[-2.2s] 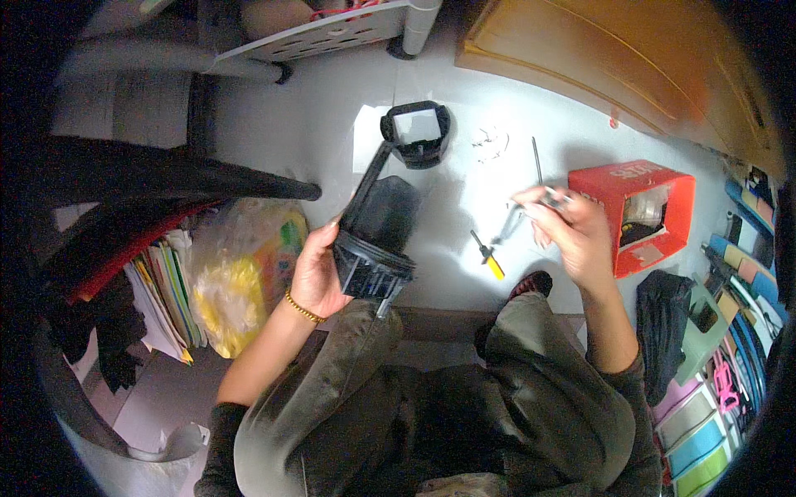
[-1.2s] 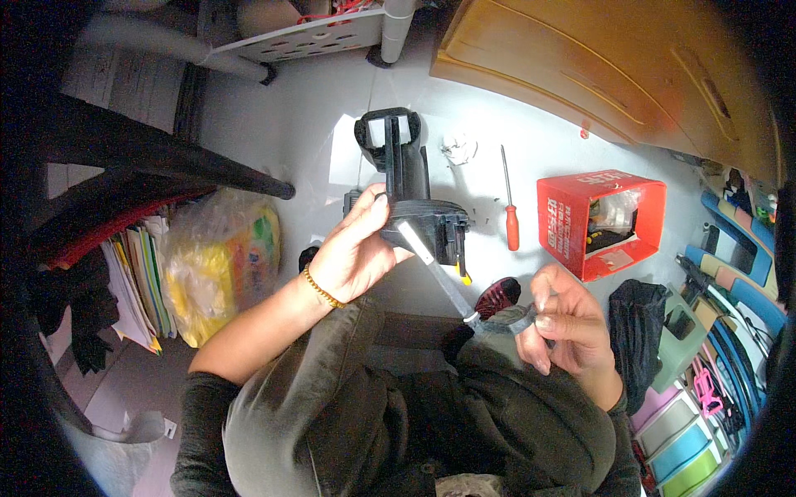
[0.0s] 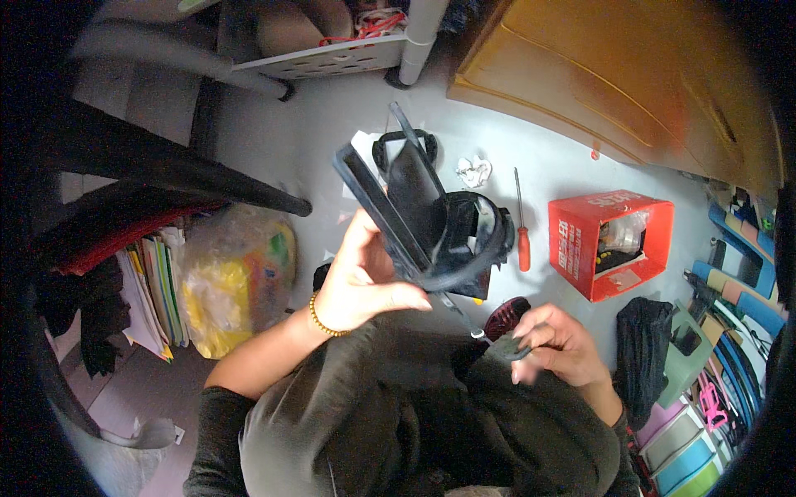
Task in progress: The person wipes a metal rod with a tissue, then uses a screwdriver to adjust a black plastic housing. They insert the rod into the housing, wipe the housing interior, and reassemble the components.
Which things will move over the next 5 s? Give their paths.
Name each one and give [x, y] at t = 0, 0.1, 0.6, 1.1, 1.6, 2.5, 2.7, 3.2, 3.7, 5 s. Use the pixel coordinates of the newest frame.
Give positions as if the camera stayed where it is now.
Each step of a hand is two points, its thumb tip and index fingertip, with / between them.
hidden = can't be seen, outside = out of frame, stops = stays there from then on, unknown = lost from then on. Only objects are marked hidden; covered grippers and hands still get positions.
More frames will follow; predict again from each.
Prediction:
black plastic housing with long rails: [435, 224] [442, 233] [453, 247] [458, 254] [449, 232] [453, 231] [455, 229] [475, 246] [477, 246] [476, 274]
flat metal rod with dark bent end: [463, 318] [468, 323] [481, 335] [473, 346] [462, 319] [468, 296] [471, 290] [432, 237] [429, 228] [415, 227]
left hand: [423, 316]/[404, 201] [426, 332]/[407, 198] [430, 344]/[438, 267] [431, 356]/[441, 207] [423, 315]/[413, 201] [423, 261]/[422, 203] [424, 267]/[423, 203] [448, 303]/[451, 222] [463, 319]/[469, 228] [406, 321]/[435, 234]
right hand: [530, 352]/[519, 332] [526, 351]/[514, 339] [527, 345]/[518, 342] [527, 346]/[517, 349] [534, 328]/[532, 309] [508, 334]/[527, 301] [511, 327]/[532, 293] [502, 312]/[528, 258] [499, 305]/[518, 247] [528, 354]/[541, 347]

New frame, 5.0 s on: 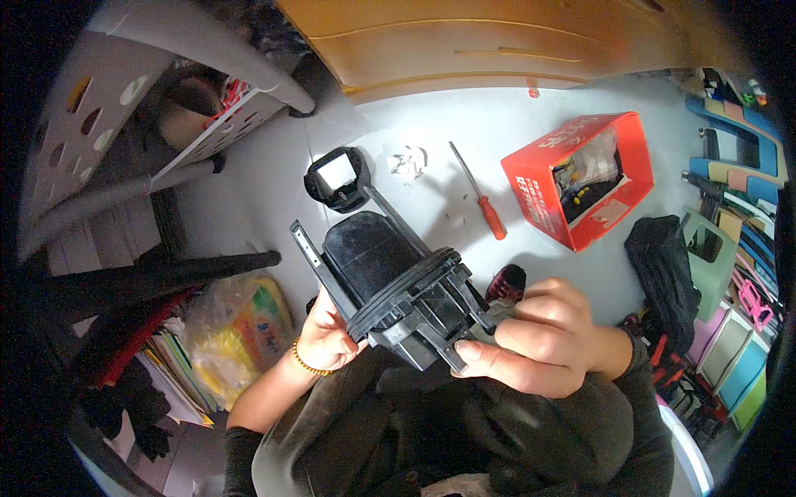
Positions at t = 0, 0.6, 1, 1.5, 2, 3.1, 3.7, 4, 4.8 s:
black plastic housing with long rails: [396, 288] [398, 293] [405, 298] [404, 307] [402, 309] [414, 320] [415, 316] [414, 309] [423, 309]
flat metal rod with dark bent end: [318, 267] [316, 270] [334, 264] [338, 264] [337, 263] [368, 307] [368, 301] [372, 272] hidden
left hand: [347, 349]/[365, 253] [350, 357]/[371, 261] [351, 358]/[386, 263] [348, 373]/[393, 277] [346, 365]/[386, 271] [401, 393]/[419, 306] [401, 394]/[416, 305] [404, 373]/[410, 287] [411, 328]/[394, 303]
right hand: [471, 356]/[470, 352] [473, 354]/[471, 359] [468, 404]/[456, 277] [458, 415]/[438, 282] [451, 409]/[437, 290] [463, 381]/[446, 350] [456, 374]/[446, 348] [456, 362]/[447, 324] [456, 322]/[448, 294]

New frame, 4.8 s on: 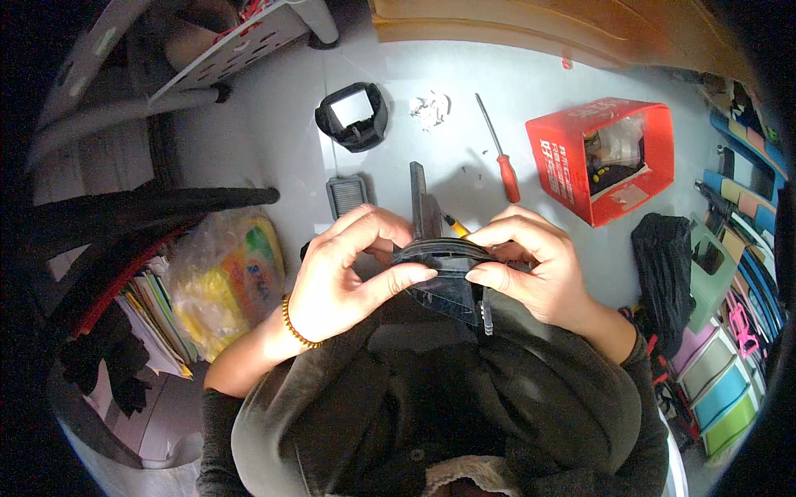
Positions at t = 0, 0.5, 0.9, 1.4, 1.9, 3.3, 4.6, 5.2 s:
black plastic housing with long rails: [440, 258] [439, 264] [441, 283] [441, 280] [438, 280] [444, 229] [311, 230] [302, 208]
left hand: [425, 279]/[408, 248] [421, 272]/[400, 252] [420, 264]/[403, 256] [397, 241]/[408, 242] [414, 287]/[418, 245] [370, 276]/[355, 223] [247, 212]/[325, 187] [244, 189]/[316, 170]
right hand: [475, 277]/[469, 245] [465, 272]/[465, 253] [462, 261]/[456, 254] [475, 243]/[461, 242] [466, 252]/[453, 245] [498, 213]/[471, 198] [386, 190]/[384, 187] [380, 139]/[399, 132]

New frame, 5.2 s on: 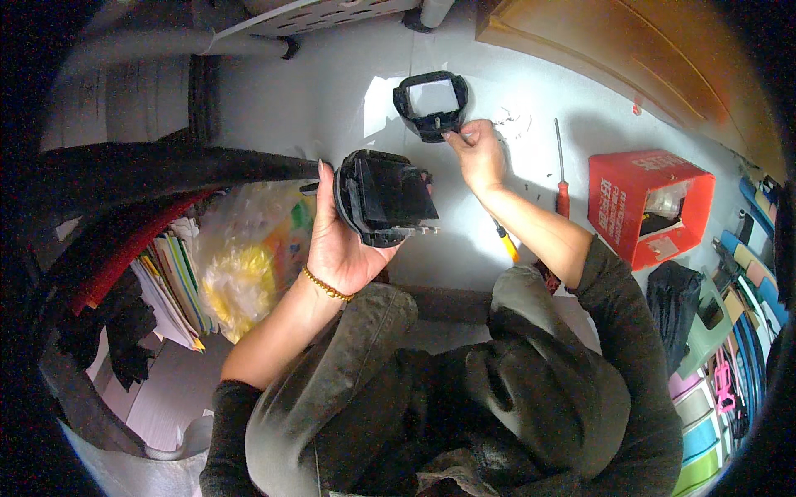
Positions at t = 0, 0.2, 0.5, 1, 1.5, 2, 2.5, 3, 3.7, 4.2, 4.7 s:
black plastic housing with long rails: [379, 199] [376, 198] [372, 208] [370, 210] [373, 197] [402, 175] [434, 175] [434, 176] [435, 175] [445, 172] [451, 172]
black plastic ring-shaped cover: [432, 106] [429, 106] [435, 135] [439, 140] [468, 146] [523, 203] [540, 206] [518, 201] [497, 207] [516, 215] [539, 204]
left hand: [315, 164]/[400, 160] [308, 163]/[398, 160] [305, 173]/[394, 173] [308, 177]/[393, 176] [312, 167]/[384, 163] [359, 134]/[405, 141] [400, 127]/[431, 142] [394, 124]/[431, 135] [401, 130]/[443, 133] [421, 135]/[445, 128] [425, 135]/[434, 127]
right hand: [447, 135]/[467, 133] [453, 132]/[469, 126] [470, 138]/[480, 130] [474, 144]/[480, 141] [509, 149]/[514, 140] [567, 227]/[558, 186] [568, 245]/[576, 204] [546, 247]/[559, 204] [530, 253]/[540, 208] [548, 237]/[554, 216] [586, 239]/[589, 227]

